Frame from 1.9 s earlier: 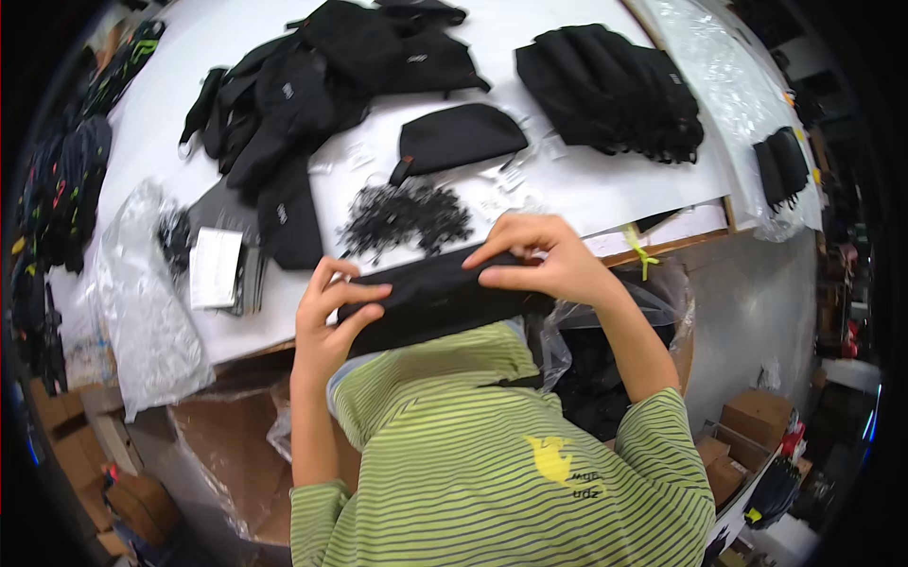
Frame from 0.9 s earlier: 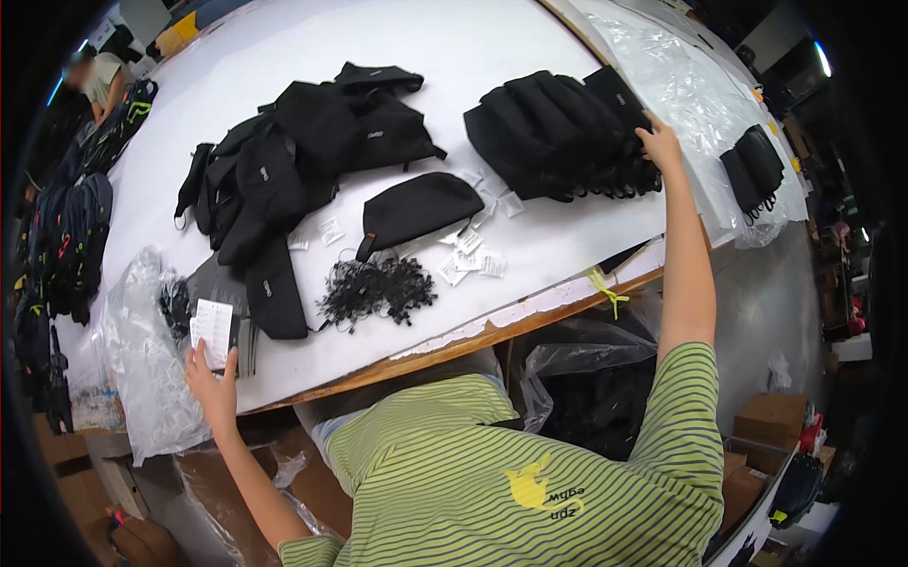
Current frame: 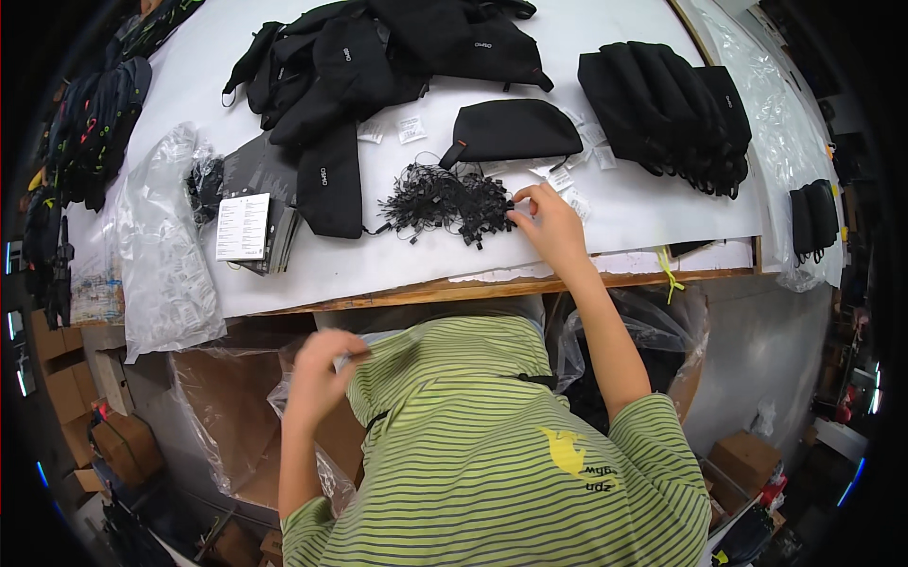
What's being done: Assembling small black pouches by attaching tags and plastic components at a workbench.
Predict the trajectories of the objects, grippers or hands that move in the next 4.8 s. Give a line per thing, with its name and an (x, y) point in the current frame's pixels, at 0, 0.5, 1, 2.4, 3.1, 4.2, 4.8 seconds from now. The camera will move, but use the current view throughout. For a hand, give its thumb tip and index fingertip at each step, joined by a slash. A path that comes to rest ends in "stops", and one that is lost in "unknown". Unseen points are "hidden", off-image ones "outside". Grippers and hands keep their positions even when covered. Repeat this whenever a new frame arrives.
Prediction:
black zip pouch: (515, 130) (515, 130) (515, 130) (515, 130) (515, 130) (497, 165) (472, 204)
black and white hang tag: (383, 349) (404, 363) (398, 357) (408, 319) (432, 319) (511, 279) hidden
black tag string fastener: (511, 207) (534, 208) (511, 176) (523, 237) (485, 274) (529, 251) hidden
left hand: (359, 358)/(355, 351) (403, 361)/(406, 348) (405, 365)/(406, 346) (412, 315)/(408, 296) (439, 317)/(439, 285) (477, 222)/(471, 213) (459, 274)/(458, 270)
right hand: (512, 216)/(520, 203) (537, 216)/(550, 214) (516, 182)/(519, 180) (519, 255)/(523, 255) (451, 305)/(458, 294) (521, 265)/(516, 264) (480, 288)/(480, 278)

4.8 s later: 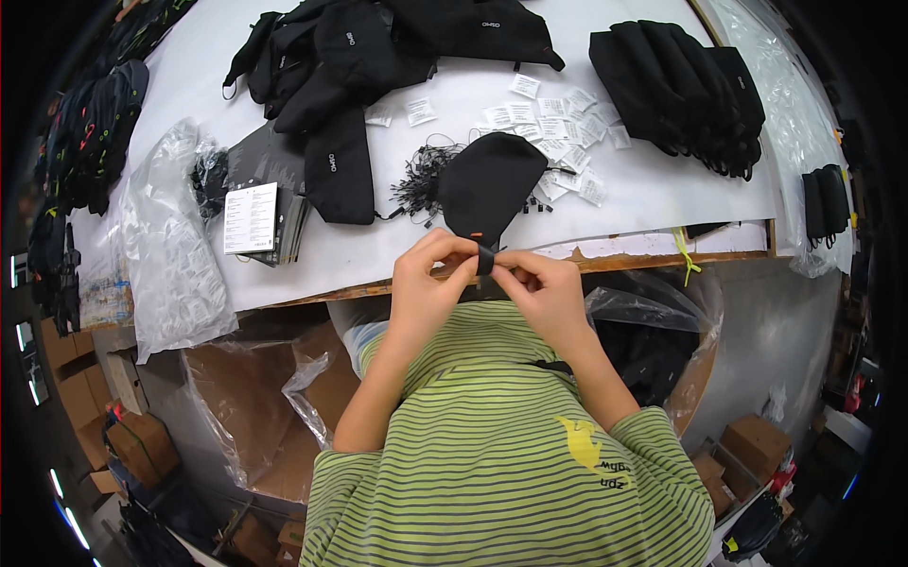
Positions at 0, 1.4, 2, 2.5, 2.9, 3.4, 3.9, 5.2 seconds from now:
black zip pouch: (488, 184) (483, 194) (489, 213) (480, 256) (475, 280) (463, 290) (430, 325) (506, 296)
black and white hang tag: hidden (500, 281) hidden hidden hidden hidden (586, 262) hidden
black tag string fastener: hidden (502, 278) (527, 279) hidden hidden hidden hidden hidden
left hand: (477, 256)/(475, 252) (498, 284)/(489, 287) (536, 339)/(533, 332) (448, 274)/(460, 267) (450, 287)/(468, 272) (433, 307)/(415, 298) (405, 354)/(388, 342) (498, 317)/(501, 297)
right hand: (498, 270)/(498, 260) (506, 279)/(513, 279) (514, 231)/(509, 236) (526, 264)/(536, 255) (508, 287)/(519, 276) (496, 334)/(504, 262) (578, 287)/(578, 248) (513, 296)/(518, 286)

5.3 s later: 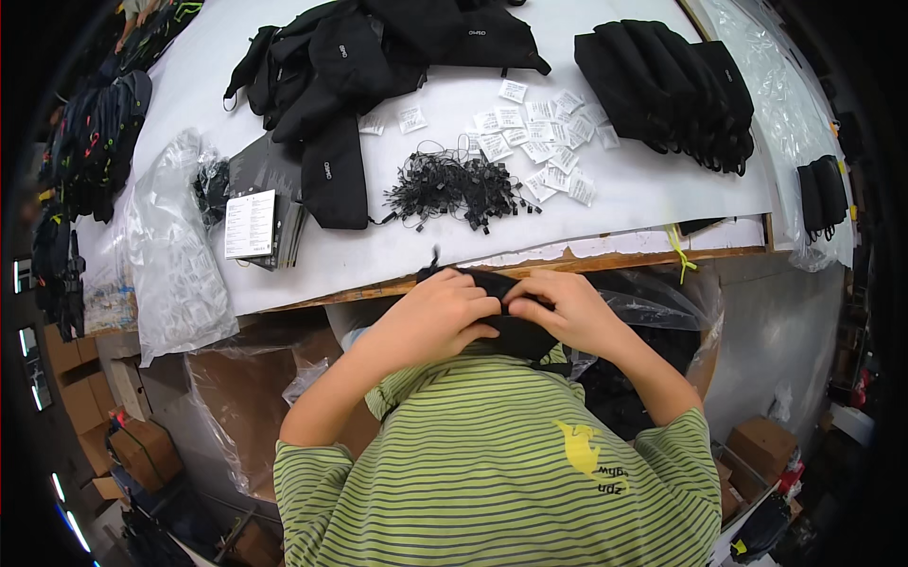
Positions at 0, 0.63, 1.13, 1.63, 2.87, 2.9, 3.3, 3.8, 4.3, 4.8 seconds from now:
black zip pouch: (497, 312) (507, 276) (445, 223) (423, 236) (410, 246) (409, 248) (391, 248) (431, 272) (406, 237) (452, 279)
white silica gel packet: (471, 143) (493, 124) hidden hidden hidden hidden hidden hidden hidden hidden
left hand: (490, 330)/(489, 311) (488, 127)/(480, 127) (414, 255)/(399, 194) (402, 228)/(396, 205) (385, 211)/(407, 203) (388, 214)/(406, 202) (347, 210)/(381, 205) (420, 246)/(431, 215) (358, 209)/(380, 199) (397, 275)/(361, 222)
right hand: (508, 316)/(515, 304) (540, 312)/(559, 299) (490, 280)/(504, 256) (492, 259)/(500, 264) (467, 343)/(473, 328) (467, 343)/(473, 329) (456, 358)/(457, 336) (466, 267)/(471, 254) (470, 307)/(467, 258) (501, 284)/(498, 228)

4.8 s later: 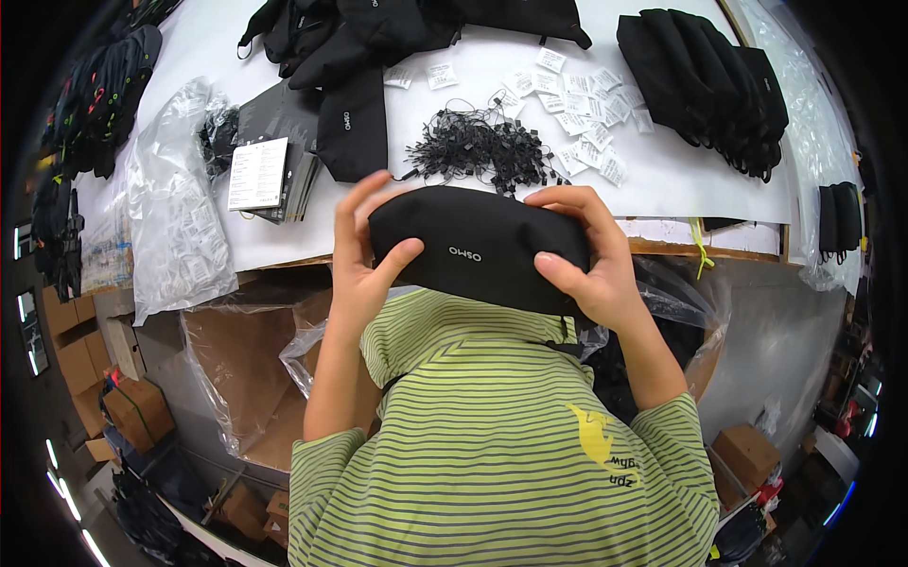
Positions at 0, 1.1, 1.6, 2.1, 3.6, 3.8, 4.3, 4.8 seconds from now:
black zip pouch: (480, 248) (575, 235) (758, 78) (766, 76) stops
black and white hang tag: (257, 174) (257, 174) (257, 174) (246, 175) (371, 232) (424, 238) (461, 254) (462, 254)
black tag string fastener: hidden hidden hidden hidden (621, 193) (621, 193) (506, 235) (502, 237)
left hand: (418, 239)/(381, 180) (411, 241)/(423, 221) (261, 178)/(219, 165) (246, 183)/(207, 169) (405, 250)/(358, 206) (446, 254)/(418, 216) (477, 251)/(468, 233) (464, 258)/(474, 235)
right hand: (531, 259)/(534, 200) (634, 232)/(622, 205) (769, 102)/(778, 83) (626, 133)/(625, 123) (585, 193)/(590, 184) (579, 196)/(584, 189) (502, 240)/(505, 230) (496, 245)/(499, 234)

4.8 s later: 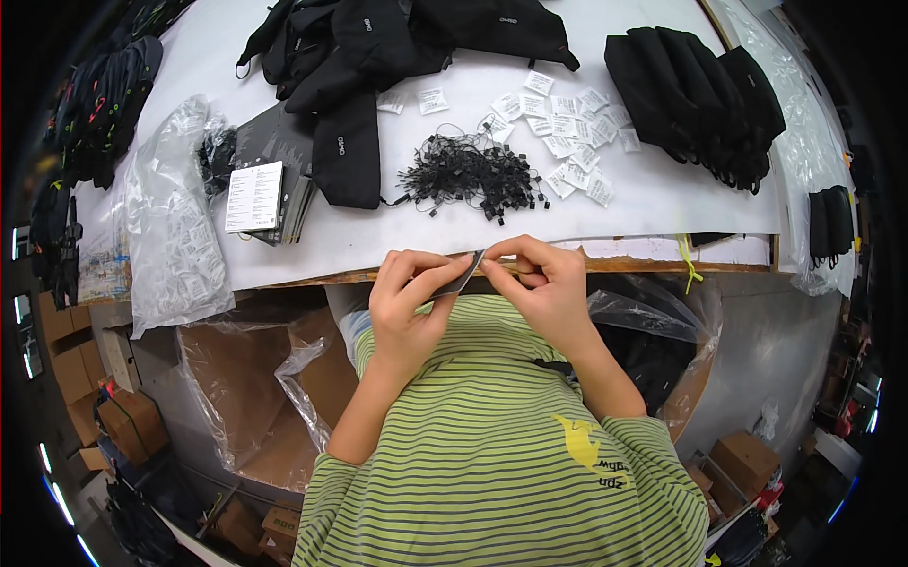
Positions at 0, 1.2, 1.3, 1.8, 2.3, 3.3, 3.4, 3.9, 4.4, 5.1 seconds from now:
black zip pouch: (348, 152) (348, 152) (346, 148) (380, 166) (386, 185) (377, 204) (377, 206) (379, 208) (379, 210) (394, 221)
black and white hang tag: (454, 275) (492, 327) (494, 328) (502, 318) (484, 304) (437, 270) (439, 272) (438, 281) (441, 288) (481, 318)
black tag string fastener: (492, 258) (480, 297) (480, 296) (508, 274) (485, 244) (437, 264) (439, 271) (440, 278) (439, 280) hidden
left hand: (456, 278)/(465, 256) (355, 207)/(352, 181) (345, 202)/(342, 178) (334, 118)/(324, 104) (422, 258)/(423, 246) (415, 283)/(412, 276) (424, 284)/(420, 280) (433, 291)/(428, 287) (436, 290)/(431, 289) (442, 315)/(444, 305)
right hand: (487, 266)/(490, 255) (480, 302)/(483, 305) (482, 302)/(484, 304) (505, 291)/(502, 291) (476, 268)/(481, 266) (460, 260)/(465, 255) (457, 262)/(463, 259) (445, 264)/(451, 272) (439, 269)/(447, 277) (426, 237)/(425, 244)

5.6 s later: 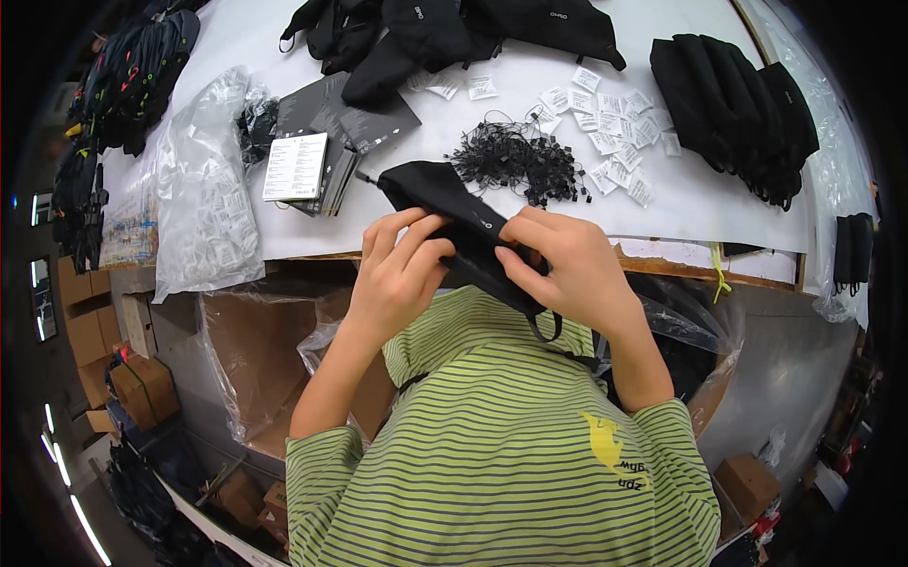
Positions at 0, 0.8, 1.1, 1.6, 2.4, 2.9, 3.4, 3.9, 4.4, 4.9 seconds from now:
black zip pouch: (465, 234) (467, 248) (431, 249) (484, 299) (518, 300) (527, 261) (500, 206) (477, 213) (526, 253) (520, 258)
black and white hang tag: (530, 288) (551, 254) (570, 236) (585, 182) hidden hidden hidden hidden hidden hidden
black tag string fastener: hidden hidden (526, 218) (584, 242) hidden hidden hidden hidden hidden hidden
left hand: (434, 261)/(448, 245) (442, 270)/(435, 257) (408, 265)/(398, 255) (466, 329)/(453, 311) (498, 290)/(497, 272) (447, 97)/(447, 87) (448, 204)/(425, 158) (485, 222)/(474, 189) (534, 259)/(530, 241) (525, 256)/(527, 236)
right hand: (506, 254)/(514, 245) (518, 280)/(524, 207) (563, 247)/(559, 219) (594, 187)/(576, 195) (527, 316)/(540, 305) (556, 298)/(567, 285) (540, 259)/(552, 247) (558, 223)/(534, 216) (585, 203)/(592, 191) (577, 209)/(583, 205)

